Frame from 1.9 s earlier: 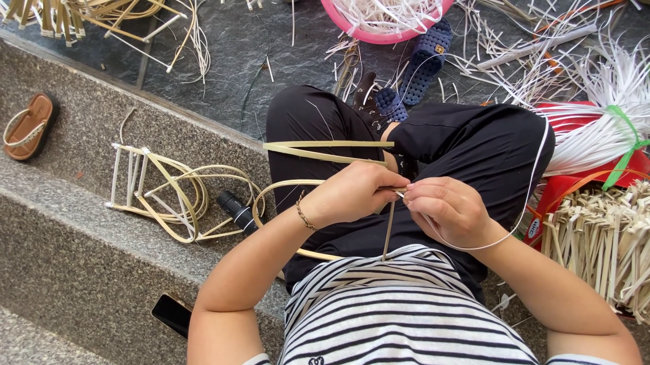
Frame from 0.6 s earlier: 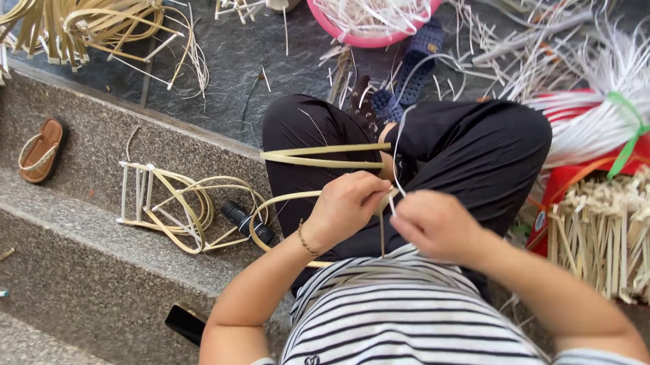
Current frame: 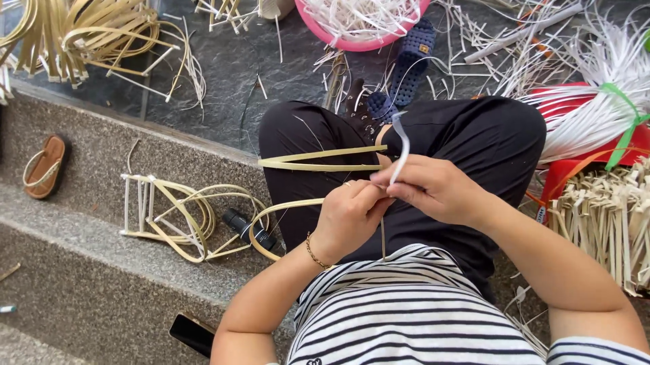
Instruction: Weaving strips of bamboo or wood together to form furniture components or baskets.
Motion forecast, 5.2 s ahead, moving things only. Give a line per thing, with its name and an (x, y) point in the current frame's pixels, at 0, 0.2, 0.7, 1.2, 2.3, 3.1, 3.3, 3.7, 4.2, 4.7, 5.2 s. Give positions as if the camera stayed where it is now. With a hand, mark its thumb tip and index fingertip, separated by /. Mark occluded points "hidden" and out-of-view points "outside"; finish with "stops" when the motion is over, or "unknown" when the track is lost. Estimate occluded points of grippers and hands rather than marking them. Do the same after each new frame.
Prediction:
curved bamboo frame with crossbar: (383, 225) (383, 228) (378, 227) (385, 227) (375, 232) (367, 232) (374, 225) (380, 231) (372, 229) (370, 240) (391, 207)
long white binding strip: (404, 150) (427, 165) (375, 158) (392, 162) (377, 176) (467, 179) (431, 145) (372, 142) (395, 203) (424, 161) (421, 110)
left hand: (391, 201)/(385, 196) (389, 202)/(382, 199) (372, 202)/(381, 192) (384, 208)/(388, 200) (372, 217)/(370, 208) (361, 205)/(358, 200) (371, 201)/(363, 195) (372, 212)/(372, 206) (360, 202)/(361, 193) (363, 221)/(359, 209) (349, 192)/(356, 190)
right hand: (390, 189)/(384, 178) (393, 208)/(397, 202) (382, 186)/(387, 190) (390, 213)/(401, 214) (363, 224)/(357, 212) (523, 164)/(515, 170) (396, 188)/(403, 212) (365, 188)/(377, 192) (409, 259)/(414, 255) (463, 125)/(457, 135) (382, 163)/(363, 155)

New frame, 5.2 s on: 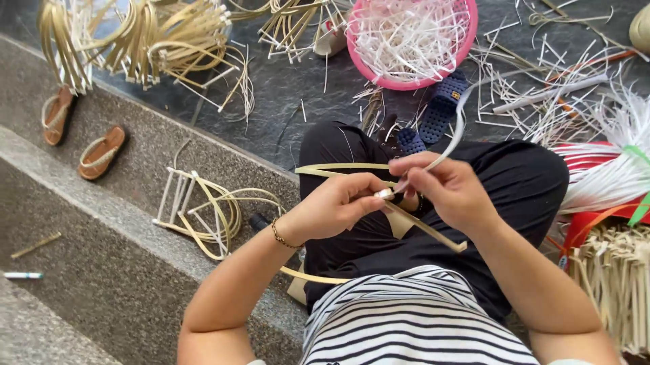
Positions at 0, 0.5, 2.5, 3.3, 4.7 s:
curved bamboo frame with crossbar: (418, 221) (424, 193) (419, 239) (400, 222) (427, 249)
long white binding strip: (457, 137) (426, 198) hidden (405, 236) (445, 200)
left hand: (381, 201)/(387, 201) (375, 184)/(364, 178) (371, 220)/(370, 214) (376, 226)/(364, 220) (386, 231)/(389, 225)
right hand: (413, 181)/(396, 172) (386, 231)/(378, 217) unknown

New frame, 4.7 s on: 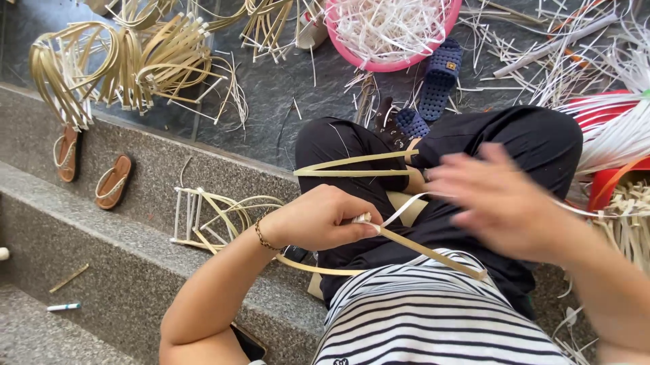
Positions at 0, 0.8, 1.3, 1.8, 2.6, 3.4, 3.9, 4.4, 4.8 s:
curved bamboo frame with crossbar: (418, 247) (388, 221) (395, 219) (397, 235) (409, 240) (411, 238) (406, 234) (386, 223) (401, 255)
long white binding strip: (432, 194) (375, 234) (480, 228) (377, 212) (389, 196) (385, 228) (392, 192) (404, 219) (495, 208)
left hand: (374, 235)/(379, 227) (365, 226)/(360, 217) (356, 222)/(341, 218) (366, 242)/(357, 235) (375, 238)/(369, 232) (368, 229)/(365, 226) (376, 235)/(368, 234) (370, 231)/(358, 230) (383, 257)/(366, 247)
right hand: (462, 214)/(441, 179) (392, 262)/(387, 255) (389, 253)/(361, 235) (385, 220)/(387, 225) (397, 198)/(397, 210) (391, 229)/(382, 235) (398, 206)/(400, 207) (407, 223)/(404, 222) (393, 230)/(381, 231)

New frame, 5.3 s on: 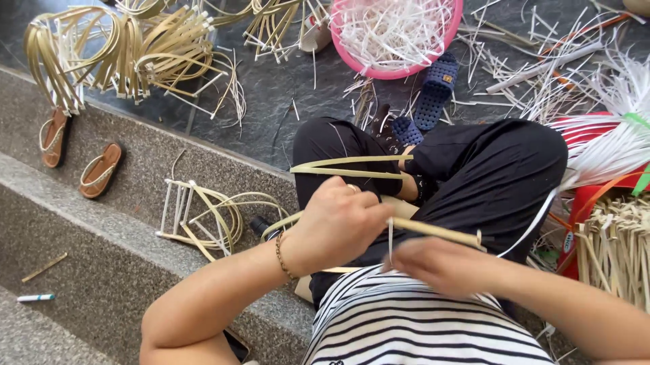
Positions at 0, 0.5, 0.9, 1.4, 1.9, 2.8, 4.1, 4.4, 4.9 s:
curved bamboo frame with crossbar: (404, 224) (403, 230) (400, 226) (399, 233) (388, 229) (376, 209) (369, 208) (363, 207) (357, 205)
long white binding strip: (391, 245) (502, 224) (493, 218) (398, 200) (404, 200) (395, 225) (389, 239) (395, 225) (389, 238)
left hand: (378, 217)/(370, 221) (379, 224)/(370, 226) (384, 221)/(376, 222) (387, 235)/(375, 233) (376, 228)/(367, 225) (379, 220)/(366, 218) stops
right hand: (400, 259)/(398, 261) (395, 226)/(389, 231) (397, 235)/(388, 233) (405, 206)/(406, 209) (414, 208)/(414, 207) (410, 236)/(402, 235) (400, 256)/(392, 258) (409, 234)/(400, 233) (402, 259)/(392, 257)

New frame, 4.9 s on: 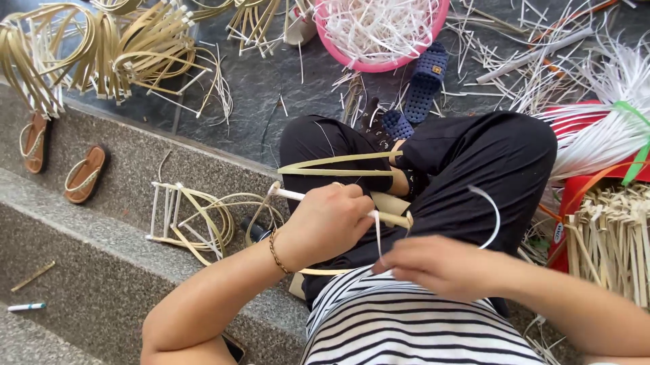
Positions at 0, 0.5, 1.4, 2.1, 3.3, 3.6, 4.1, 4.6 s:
curved bamboo frame with crossbar: (345, 208) (347, 215) (336, 212) (334, 217) (327, 212) (327, 212) (228, 263) (300, 195)
long white binding strip: (379, 238) (378, 230) (388, 205) (408, 196) (386, 204) (381, 229) (237, 135) (339, 139)
left hand: (371, 219)/(359, 218) (376, 229)/(369, 225) (376, 231)/(369, 228) (376, 240)/(366, 236) (378, 236)/(370, 233) (376, 229)/(371, 223) (249, 147)/(250, 138) (344, 195)/(347, 186)
right hand: (392, 259)/(383, 258) (383, 243)/(380, 248) (397, 207)/(396, 214) (414, 235)/(403, 233) (392, 219)/(396, 222) (392, 244)/(387, 246) (401, 214)/(394, 202) (376, 204)/(361, 191)

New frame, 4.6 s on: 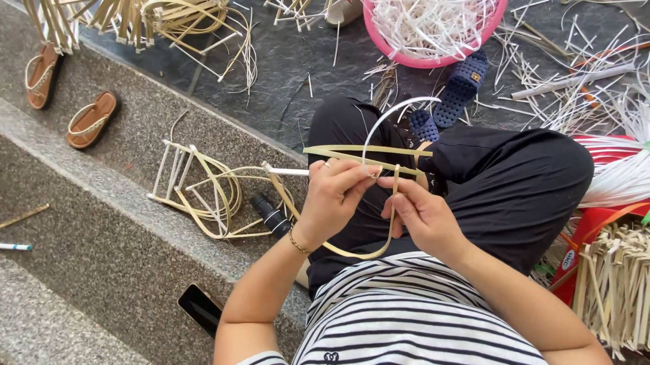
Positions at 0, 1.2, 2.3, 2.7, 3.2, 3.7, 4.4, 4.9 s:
curved bamboo frame with crossbar: (323, 173) (316, 233) (379, 224) (383, 226) (385, 229) (390, 231) (391, 228) (395, 230)
long white binding strip: (378, 122) (325, 140) (388, 178) (413, 187) (399, 218) (411, 164) (416, 219) (402, 170)
left hand: (371, 181)/(376, 172) (351, 210)/(358, 211) (372, 199)/(388, 187) (381, 198)/(392, 189) (382, 196)/(390, 187) (396, 206)/(404, 201) (407, 206)/(399, 197) (404, 212)/(398, 210)
right hand: (398, 197)/(383, 181) (366, 220)/(351, 206) (400, 199)/(390, 182) (390, 217)/(386, 205) (394, 225)/(384, 212) (404, 175)/(395, 192) (411, 226)/(408, 218) (397, 182)/(399, 198)

